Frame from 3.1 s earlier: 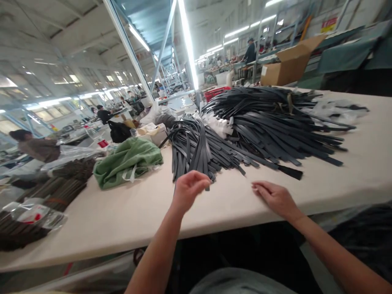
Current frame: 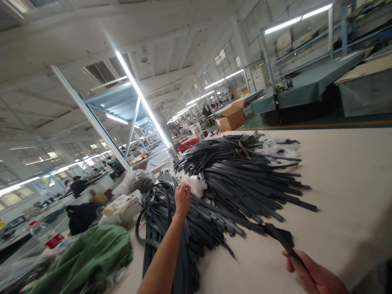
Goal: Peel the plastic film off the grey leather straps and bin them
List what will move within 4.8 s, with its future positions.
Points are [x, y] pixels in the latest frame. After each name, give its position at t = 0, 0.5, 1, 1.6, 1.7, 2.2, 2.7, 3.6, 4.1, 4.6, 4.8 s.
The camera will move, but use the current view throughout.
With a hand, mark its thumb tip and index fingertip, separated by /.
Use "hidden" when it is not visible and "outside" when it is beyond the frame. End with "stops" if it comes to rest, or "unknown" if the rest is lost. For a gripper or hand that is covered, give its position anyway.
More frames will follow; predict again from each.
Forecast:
grey leather strap: [300, 263] outside outside outside [229, 293] [254, 292] outside outside outside outside outside
clear plastic film sleeve: [189, 188] [213, 282] outside outside outside [215, 290] [214, 280] outside outside outside outside
left hand: [189, 187]/[191, 188] outside outside outside outside outside [222, 285]/outside outside outside outside outside
right hand: [291, 260]/[284, 257] [255, 284]/[249, 290] outside outside outside outside outside outside outside outside outside

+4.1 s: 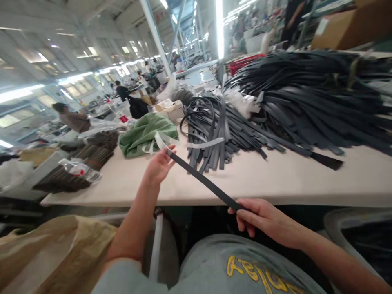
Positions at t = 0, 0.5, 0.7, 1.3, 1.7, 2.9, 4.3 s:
grey leather strap: [214, 189] [194, 195] [207, 206] [215, 213] [211, 209] [192, 208] [202, 219]
clear plastic film sleeve: [160, 142] [131, 168] [151, 181] [171, 187] [175, 185] [153, 187] [192, 212]
left hand: [166, 147]/[168, 149] [142, 172]/[143, 170] [164, 186]/[166, 185] [203, 206]/[206, 205] [209, 205]/[212, 204] [171, 193]/[174, 194] [157, 164]/[159, 161]
right hand: [234, 211]/[230, 217] [212, 207]/[216, 217] [224, 216]/[226, 223] [223, 222]/[231, 231] [220, 219]/[230, 231] [206, 213]/[216, 223] [259, 238]/[254, 253]

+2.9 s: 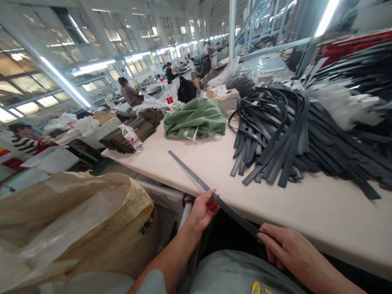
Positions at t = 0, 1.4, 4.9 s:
grey leather strap: [236, 217] [258, 242] outside
clear plastic film sleeve: [193, 176] [244, 226] hidden
left hand: [212, 190]/[213, 191] [206, 154]/[210, 153] [351, 165]/[363, 165]
right hand: [255, 233]/[268, 252] outside unknown

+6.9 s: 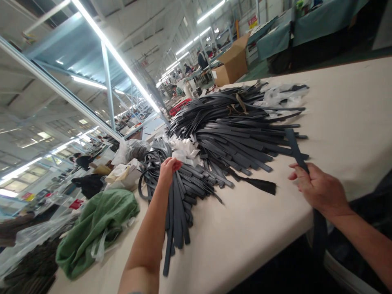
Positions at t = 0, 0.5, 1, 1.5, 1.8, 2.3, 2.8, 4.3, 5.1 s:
grey leather strap: [317, 208] [273, 233] outside outside outside outside outside outside outside
clear plastic film sleeve: [181, 157] [195, 226] [168, 274] [138, 289] outside outside outside outside outside
left hand: [177, 158]/[177, 162] [184, 235]/[183, 249] [141, 243]/[139, 255] [128, 287]/[133, 292] outside outside outside outside outside
right hand: [294, 170]/[290, 169] [247, 213]/[243, 216] outside outside outside outside [166, 292]/[173, 285] outside outside

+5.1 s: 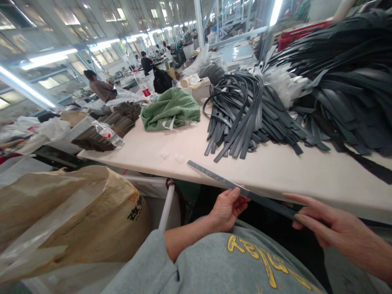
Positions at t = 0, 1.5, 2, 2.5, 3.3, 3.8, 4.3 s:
grey leather strap: [269, 204] [264, 206] [269, 227] [336, 248] hidden hidden hidden
clear plastic film sleeve: [202, 170] [249, 197] [265, 224] [336, 256] outside hidden hidden
left hand: [239, 188]/[242, 190] [195, 158]/[200, 156] [227, 139]/[233, 138] [343, 201]/[339, 207] [273, 224]/[266, 219] unknown
right hand: [289, 211]/[276, 195] [314, 235]/[302, 233] unknown

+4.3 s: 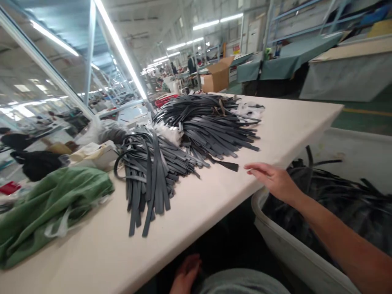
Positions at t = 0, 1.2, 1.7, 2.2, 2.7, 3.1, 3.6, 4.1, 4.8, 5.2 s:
grey leather strap: hidden [212, 229] [247, 201] [265, 180] [260, 158] [263, 180] [221, 215] [195, 197] [205, 199] [218, 193]
clear plastic film sleeve: hidden hidden hidden hidden [167, 134] [163, 139] [176, 184] [196, 200] [206, 207] [212, 205]
left hand: [199, 263]/[200, 258] [172, 186]/[175, 182] [252, 214]/[256, 219] [190, 156]/[187, 159] [169, 135]/[169, 137] [160, 152]/[161, 153] [186, 223]/[190, 216] [183, 234]/[190, 221] [219, 236]/[219, 230] [221, 226]/[223, 227]

